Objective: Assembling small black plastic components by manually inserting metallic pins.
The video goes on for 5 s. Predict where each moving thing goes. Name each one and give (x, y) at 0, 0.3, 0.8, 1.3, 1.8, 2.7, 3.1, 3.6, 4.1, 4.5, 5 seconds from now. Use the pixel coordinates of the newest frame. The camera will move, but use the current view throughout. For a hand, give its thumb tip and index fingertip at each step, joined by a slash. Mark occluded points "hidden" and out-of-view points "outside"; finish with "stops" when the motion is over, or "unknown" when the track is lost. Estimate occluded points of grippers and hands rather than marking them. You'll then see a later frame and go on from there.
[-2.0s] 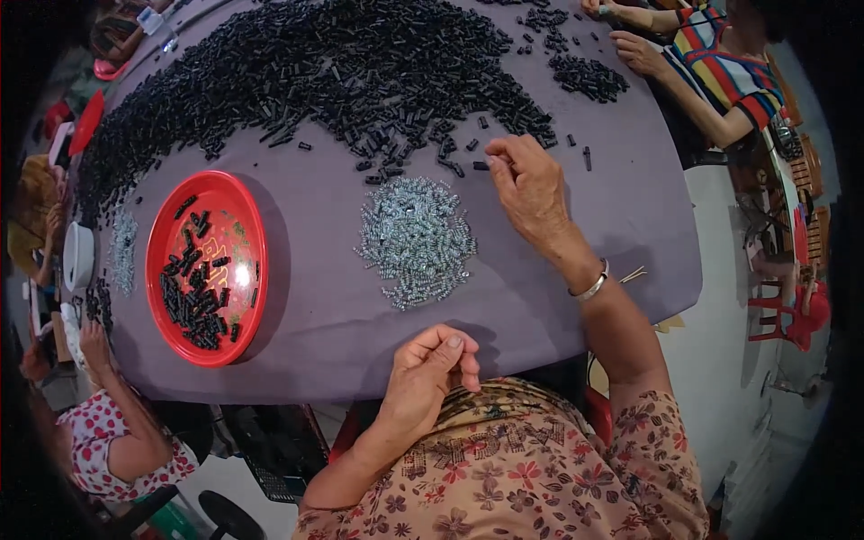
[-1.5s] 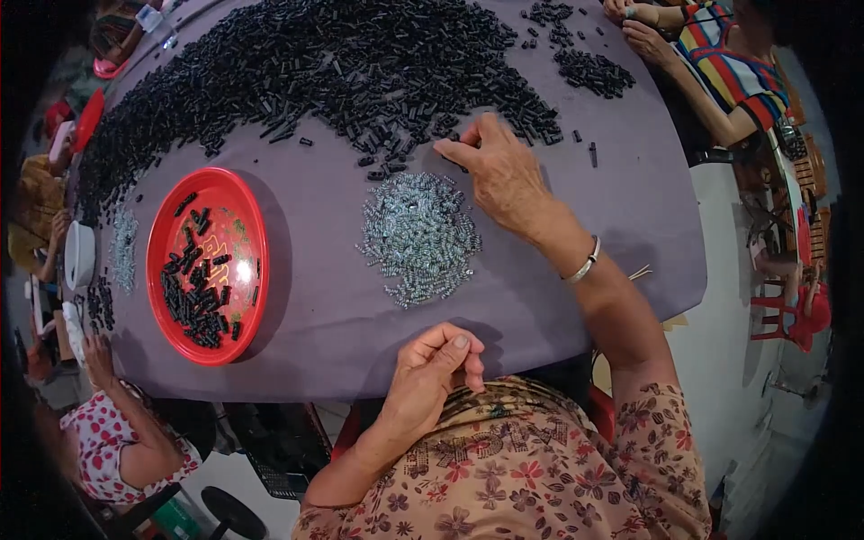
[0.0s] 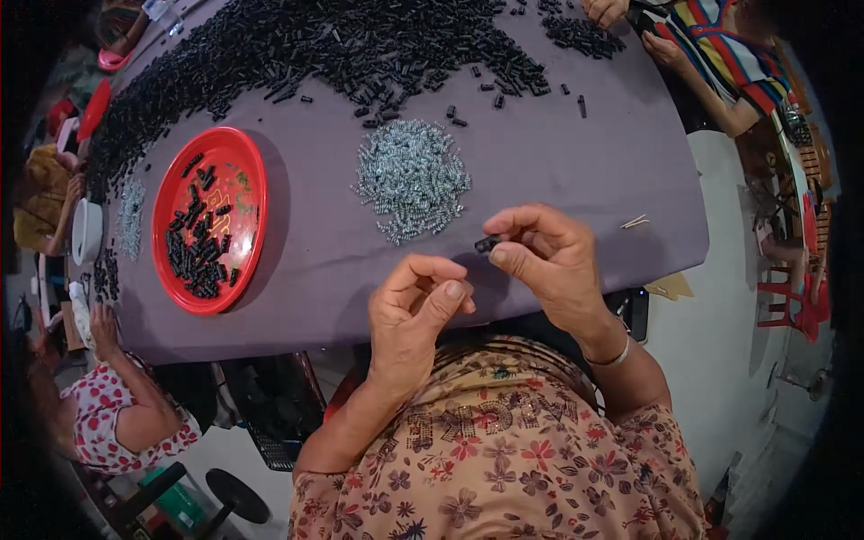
black plastic tube housing: (486, 244) (477, 279) (475, 289) (466, 287) (471, 291) (460, 276) (462, 276) (461, 274) (461, 272) (457, 272) (453, 271)
small black plastic plunger: (459, 123) (459, 123) (459, 123) (459, 123) (459, 123) (459, 123) (459, 123) (475, 134) (488, 144) (500, 153) (500, 153)
small silver metal spring: hidden hidden hidden hidden hidden hidden hidden hidden hidden (495, 169) (504, 228)
right hand: (493, 246)/(488, 224) (487, 286)/(484, 259) (484, 293)/(481, 271) (482, 302)/(480, 278) (485, 302)/(483, 278) (498, 242)/(498, 230) (486, 140)/(482, 127) (483, 136)/(480, 127) (475, 156)/(469, 149) (502, 171)/(501, 162) (511, 226)/(494, 215)

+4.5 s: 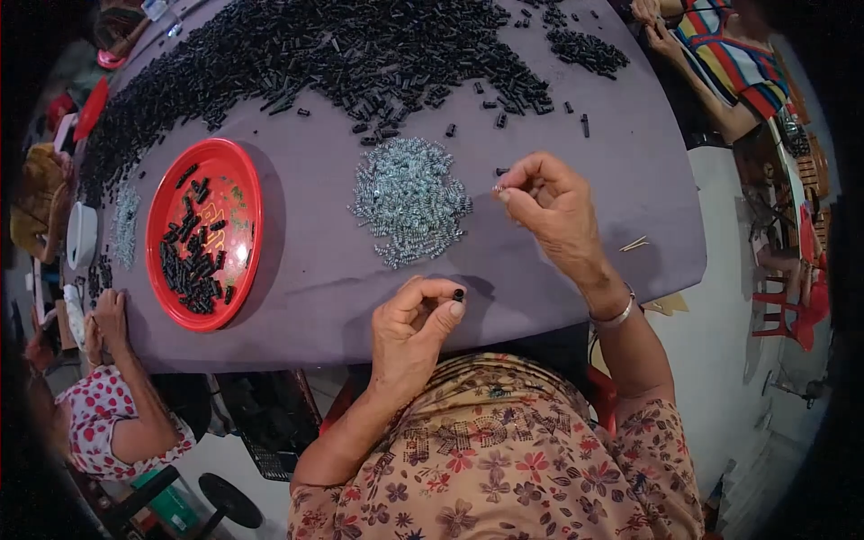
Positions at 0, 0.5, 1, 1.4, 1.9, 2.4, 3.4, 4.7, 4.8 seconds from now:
black plastic tube housing: (458, 294) (453, 294) (453, 298) (452, 297) (451, 295) (463, 301) (483, 316) (462, 304) (464, 309)
small black plastic plunger: (502, 171) (502, 171) (502, 171) (502, 171) (502, 171) (502, 171) (502, 171) (497, 234) (491, 277)
small silver metal spring: (498, 189) (506, 253) (504, 256) (492, 267) (487, 288) (504, 272) (491, 317) (462, 300) (464, 305)
right hand: (505, 191)/(505, 181) (514, 251)/(497, 239) (513, 257)/(488, 253) (497, 272)/(476, 253) (485, 290)/(495, 265) (509, 278)/(512, 271) (509, 323)/(505, 308) (495, 230)/(487, 222) (503, 256)/(486, 252)

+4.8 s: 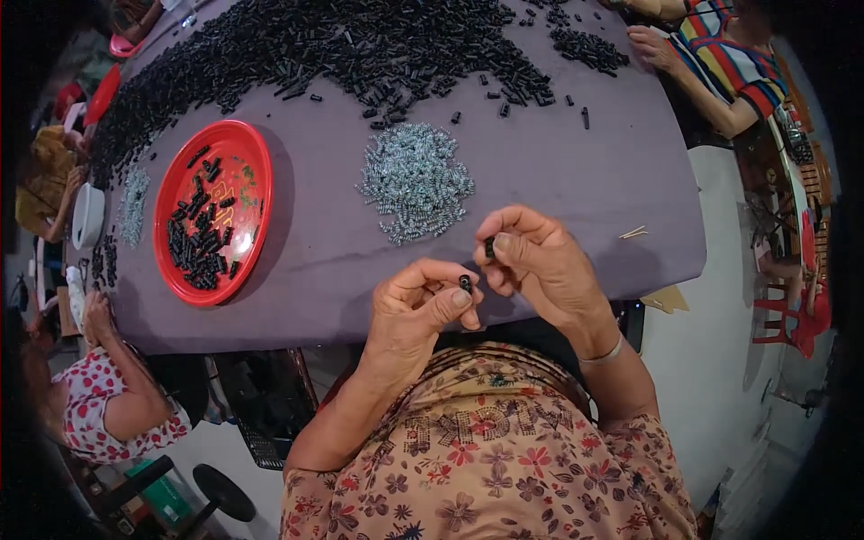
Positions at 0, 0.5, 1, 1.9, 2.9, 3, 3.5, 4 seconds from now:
small black plastic plunger: (490, 248) (496, 264) (494, 264) (493, 265) (488, 274) (484, 276) (475, 283) (481, 270)
left hand: (463, 293)/(468, 276) (457, 299)/(466, 280) (456, 295)/(467, 279) (457, 297)/(473, 282) (478, 307)/(463, 284) (481, 308)/(461, 285) (482, 304)/(462, 289) (466, 293)/(466, 277)
right hand: (502, 232)/(486, 229) (500, 263)/(485, 246) (501, 262)/(484, 248) (498, 263)/(489, 250) (495, 273)/(483, 256) (493, 274)/(481, 258) (484, 282)/(473, 271) (488, 275)/(477, 260)

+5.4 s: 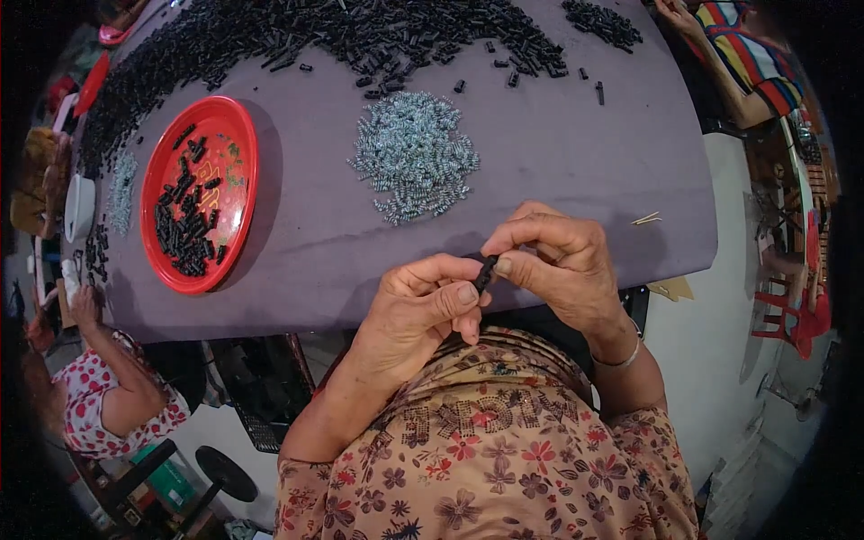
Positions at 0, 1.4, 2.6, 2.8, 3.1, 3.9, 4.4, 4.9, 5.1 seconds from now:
small black plastic plunger: (490, 263) (492, 277) (483, 277) (478, 272) (470, 265) (477, 264) (476, 269) stops
left hand: (463, 286)/(477, 270) (481, 294)/(487, 277) (473, 292)/(479, 278) (469, 288)/(475, 275) (459, 280)/(467, 269) (453, 266)/(474, 270) (459, 276)/(478, 271) stops
right hand: (497, 265)/(489, 248) (504, 276)/(497, 262) (494, 278)/(490, 264) (490, 282)/(484, 261) (478, 299)/(475, 249) (480, 283)/(489, 245) (477, 291)/(485, 248) stops

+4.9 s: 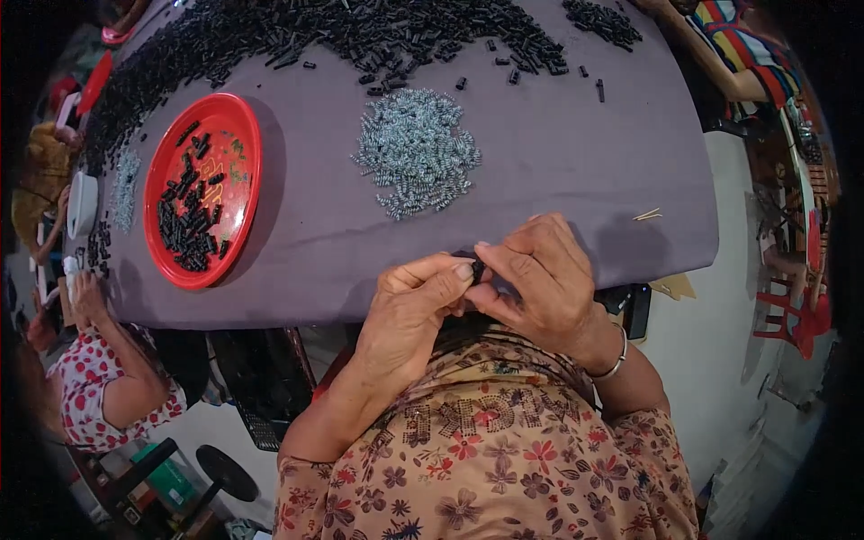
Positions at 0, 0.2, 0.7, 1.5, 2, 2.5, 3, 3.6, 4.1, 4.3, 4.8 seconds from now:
black plastic tube housing: (475, 275) (474, 276) (474, 273) (476, 270) (473, 262) (467, 265) (471, 268) (216, 178) stops
black plastic tube housing: (513, 76) (513, 76) (513, 76) (513, 76) (513, 76) (513, 76) (513, 76) (513, 76) (513, 76) (513, 77) (501, 228)
left hand: (463, 268)/(479, 270) (460, 267)/(475, 271) (459, 266)/(475, 276) (443, 254)/(480, 262) (447, 253)/(472, 261) (429, 248)/(458, 263) (445, 250)/(466, 268) (457, 260)/(467, 266) (459, 261)/(477, 275) (460, 261)/(475, 275) (450, 260)/(458, 239)
right hand: (479, 285)/(489, 247) (473, 284)/(487, 251) (468, 282)/(476, 263) (472, 276)/(494, 255) (471, 278)/(486, 250) (486, 267)/(486, 249) (482, 271)/(483, 249) (276, 196)/(268, 174) (536, 130)/(537, 121) (519, 86)/(530, 81) (518, 219)/(500, 184)

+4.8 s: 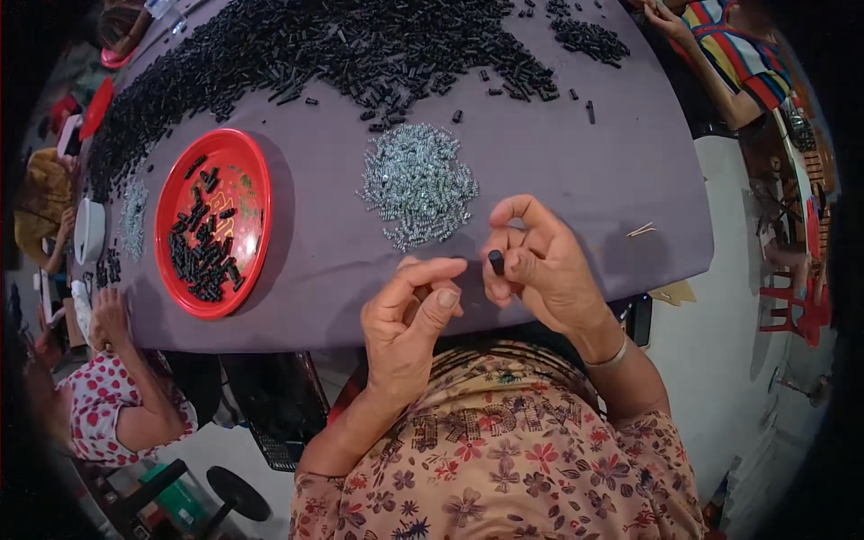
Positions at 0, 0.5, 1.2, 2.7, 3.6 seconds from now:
black plastic tube housing: (497, 262) (482, 311) (492, 304) (464, 282) (463, 294)
small silver metal spring: hidden hidden hidden (493, 189) (510, 248)
left hand: (453, 291)/(459, 271) (481, 319)/(481, 290) (486, 312)/(489, 296) (460, 288)/(466, 279) (455, 302)/(464, 281)
right hand: (512, 252)/(496, 217) (492, 301)/(486, 235) (505, 236)/(509, 228) (509, 190)/(506, 177) (517, 238)/(500, 234)

